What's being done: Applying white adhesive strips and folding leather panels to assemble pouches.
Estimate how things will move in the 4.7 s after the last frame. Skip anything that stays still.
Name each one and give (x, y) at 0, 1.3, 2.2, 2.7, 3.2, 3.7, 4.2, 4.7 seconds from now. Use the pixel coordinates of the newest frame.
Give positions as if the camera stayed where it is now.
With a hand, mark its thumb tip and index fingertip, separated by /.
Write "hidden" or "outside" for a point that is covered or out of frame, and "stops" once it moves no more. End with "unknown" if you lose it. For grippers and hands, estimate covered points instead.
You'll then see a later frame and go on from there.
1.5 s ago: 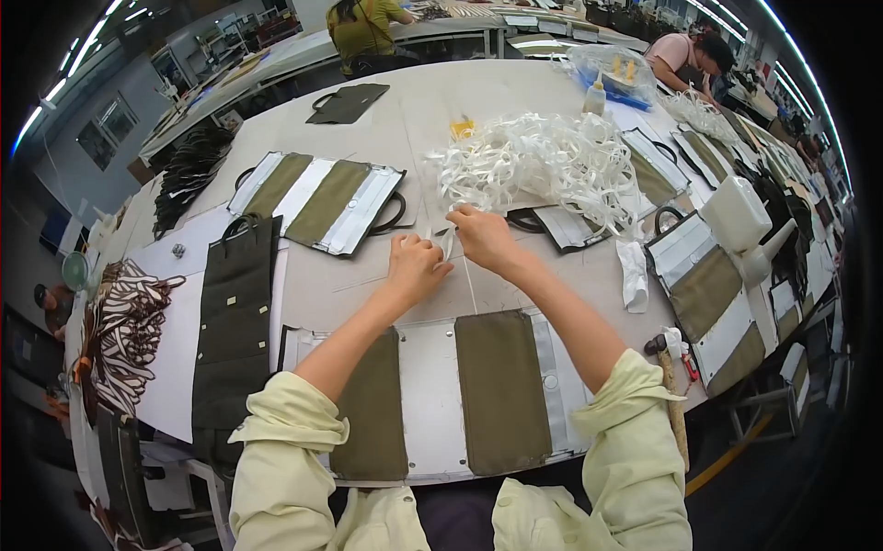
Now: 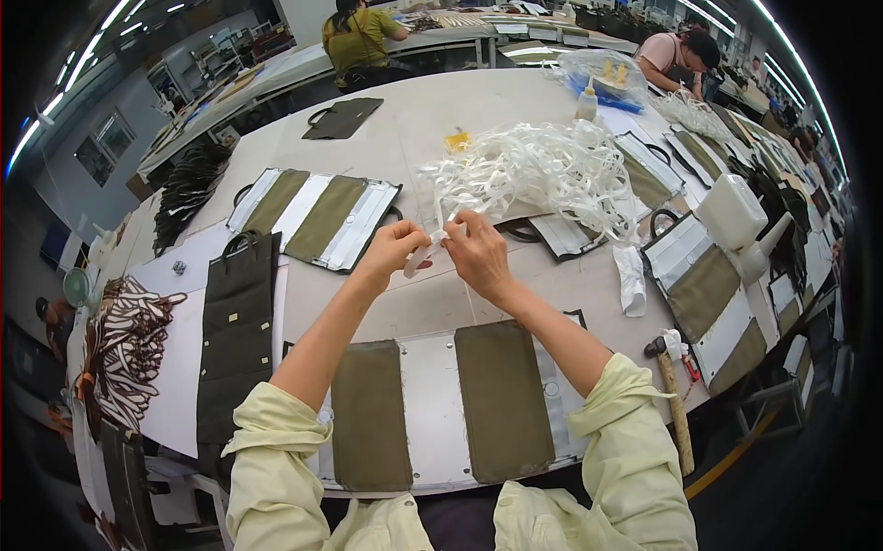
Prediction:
white adhesive strip: (430, 242) (436, 152) (296, 145) (352, 307) (387, 332) (451, 309) (305, 379) (339, 360)
tangled pile of white strips: (535, 171) (517, 197) (514, 164) (498, 185) stops
left hand: (427, 237)/(426, 244) (362, 88)/(367, 96) (202, 172)/(209, 170) (326, 324)/(323, 327) (365, 353)/(363, 351) (438, 377)/(429, 372) (279, 402)/(284, 405) (321, 369)/(334, 372)
right hand: (448, 243)/(449, 229) (458, 204)/(470, 169) (504, 144)/(507, 135) (482, 194)/(480, 159) (441, 225)/(432, 219) (454, 239)/(468, 232) (473, 168)/(468, 182) (348, 369)/(325, 341)

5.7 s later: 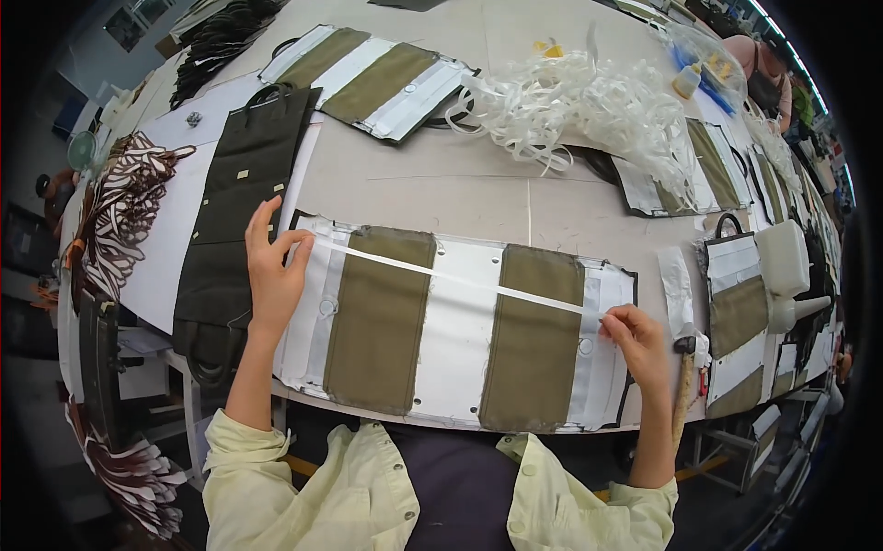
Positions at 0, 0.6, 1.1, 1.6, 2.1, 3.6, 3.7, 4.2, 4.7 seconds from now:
white adhesive strip: (462, 281) (461, 285) (480, 304) (478, 290) (473, 286) (441, 280) (440, 281) stops
left hand: (309, 237)/(304, 232) (307, 270)/(307, 278) (293, 275)/(297, 289) (295, 272)/(301, 272) (305, 265)/(303, 267) (342, 319)/(340, 290) (347, 318)/(340, 287) stops
right hand: (608, 317)/(604, 320) (615, 286)/(623, 292) (632, 302)/(624, 311) (622, 302)/(620, 306) (631, 298)/(628, 303) (351, 265)/(361, 273) (349, 262)/(359, 271) stops

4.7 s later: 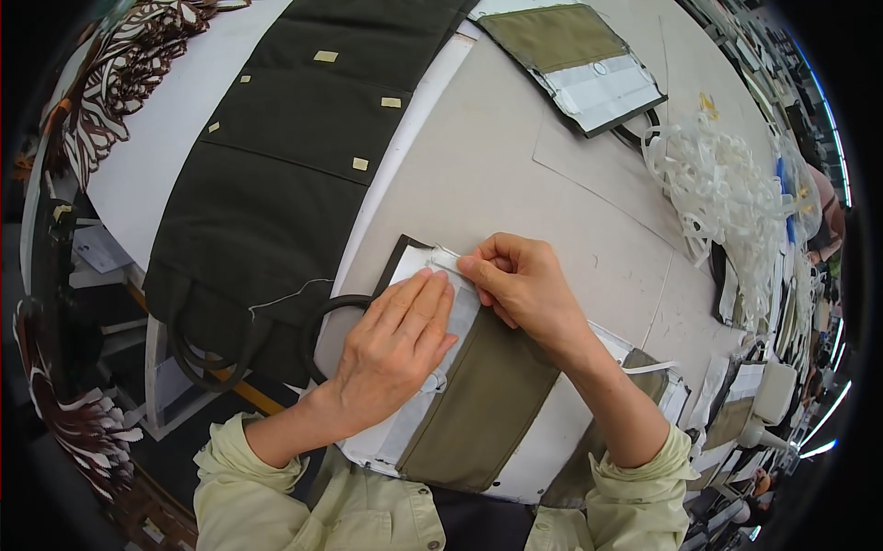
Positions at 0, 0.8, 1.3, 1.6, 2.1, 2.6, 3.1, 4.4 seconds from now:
left hand: (442, 337)/(447, 291) (438, 339)/(445, 285) (437, 339)/(447, 284) (434, 336)/(446, 283) (432, 331)/(451, 276) (452, 362)/(441, 273) (450, 359)/(442, 269) (479, 361)/(499, 291)
right hand: (464, 260)/(472, 279) (462, 261)/(472, 280) (459, 264)/(472, 280) (456, 260)/(464, 275) (647, 371)/(646, 380) (648, 361)/(647, 372) (645, 371)/(646, 378) (634, 359)/(637, 364)

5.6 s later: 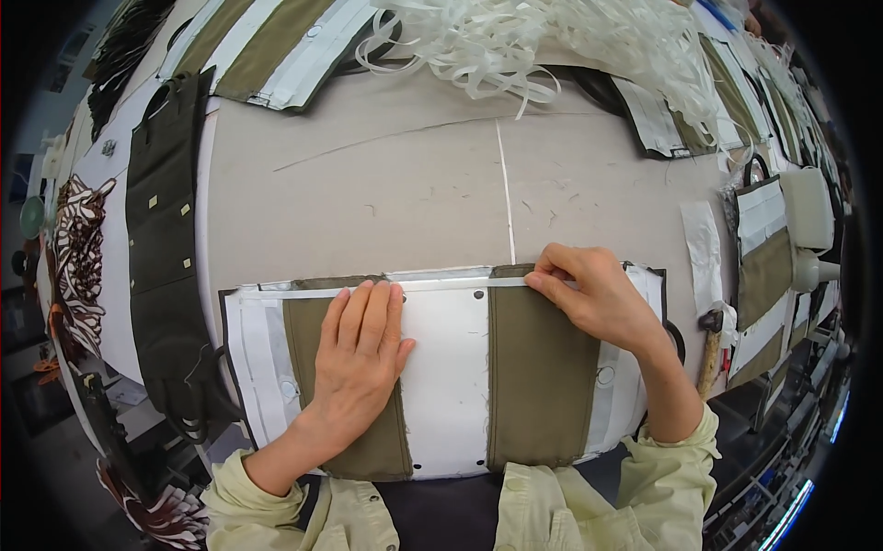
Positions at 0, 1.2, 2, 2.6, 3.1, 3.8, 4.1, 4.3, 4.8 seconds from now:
white adhesive strip: (444, 285) (445, 284) (436, 286) (436, 284) (439, 285) (438, 283) (435, 283) (439, 283) (426, 276)
left hand: (398, 341)/(399, 288) (478, 384)/(498, 309) (505, 355)/(521, 283) (559, 331)/(583, 275) (584, 323)/(608, 278) (594, 319)/(614, 277) (593, 320)/(611, 279) (587, 323)/(606, 283) (585, 325)/(596, 289)
right hand: (534, 279)/(548, 279) (630, 282)/(632, 282) (621, 274)/(626, 274) (615, 270)/(622, 270) (623, 272)/(627, 273) (644, 281)/(645, 277) (642, 281)/(644, 276) (645, 290)/(643, 272) (626, 304)/(621, 270)

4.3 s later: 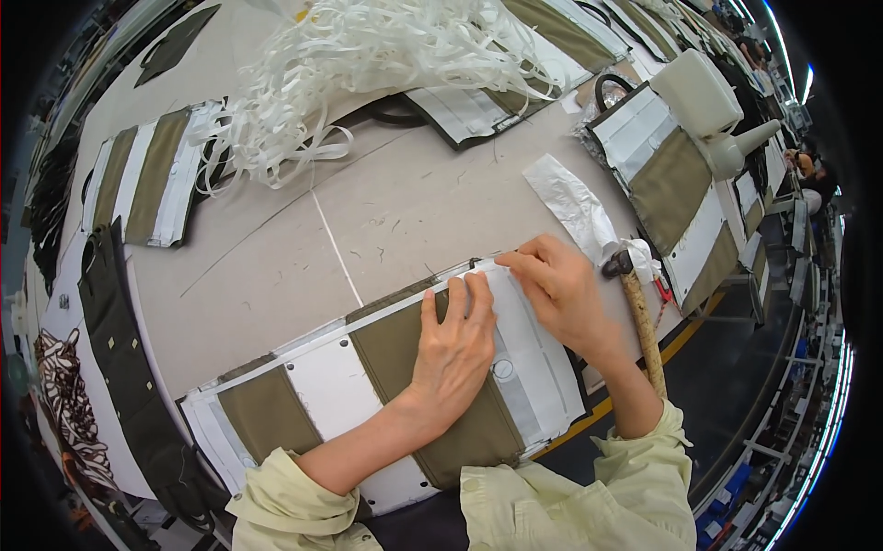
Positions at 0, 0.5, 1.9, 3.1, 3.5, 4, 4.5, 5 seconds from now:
white adhesive strip: (315, 344) (318, 339) (279, 352) (305, 349) (313, 347) (299, 351) (308, 346) (308, 346)
olive and white pouch panel: (352, 419) (352, 419) (348, 443) (332, 431) (331, 429) (328, 444) (321, 467) (323, 462)
left hand: (477, 325)/(476, 283) (479, 328)/(472, 291) (308, 413)/(266, 382) (301, 431)/(240, 386) (305, 426)/(248, 381) (258, 427)/(215, 400) (248, 423)/(222, 402) (268, 423)/(235, 397)
right hand: (518, 271)/(505, 257) (508, 293)/(481, 265) (298, 357)/(278, 355) (314, 405)/(278, 377) (310, 400)/(269, 375) (343, 377)/(302, 354) (241, 374)/(234, 369) (249, 378)/(232, 375)

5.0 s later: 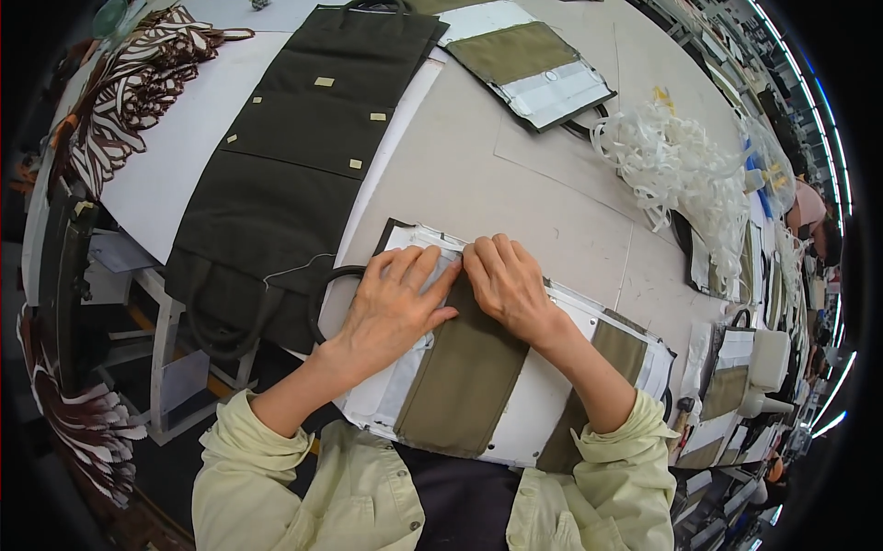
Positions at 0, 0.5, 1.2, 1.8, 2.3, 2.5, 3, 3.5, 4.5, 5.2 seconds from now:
olive and white pouch panel: (538, 391) (543, 379) (546, 369) (545, 374) (545, 384) (543, 390) (543, 391) (538, 376) (532, 365) (535, 354)
left hand: (443, 315)/(452, 270) (435, 320)/(442, 260) (444, 314)/(460, 262) (450, 313)/(463, 264) (452, 307)/(470, 262) (407, 261)/(412, 217) (399, 227)/(403, 218) (397, 275)/(400, 243) (398, 275)/(399, 236) (377, 267)/(400, 233)
right hand: (476, 269)/(471, 253) (495, 296)/(487, 265) (489, 310)/(481, 268) (499, 315)/(495, 274) (519, 315)/(513, 280) (506, 281)/(502, 259) (427, 234)/(428, 227) (435, 244)/(425, 232) (432, 244)/(419, 229) (439, 261)/(423, 235)

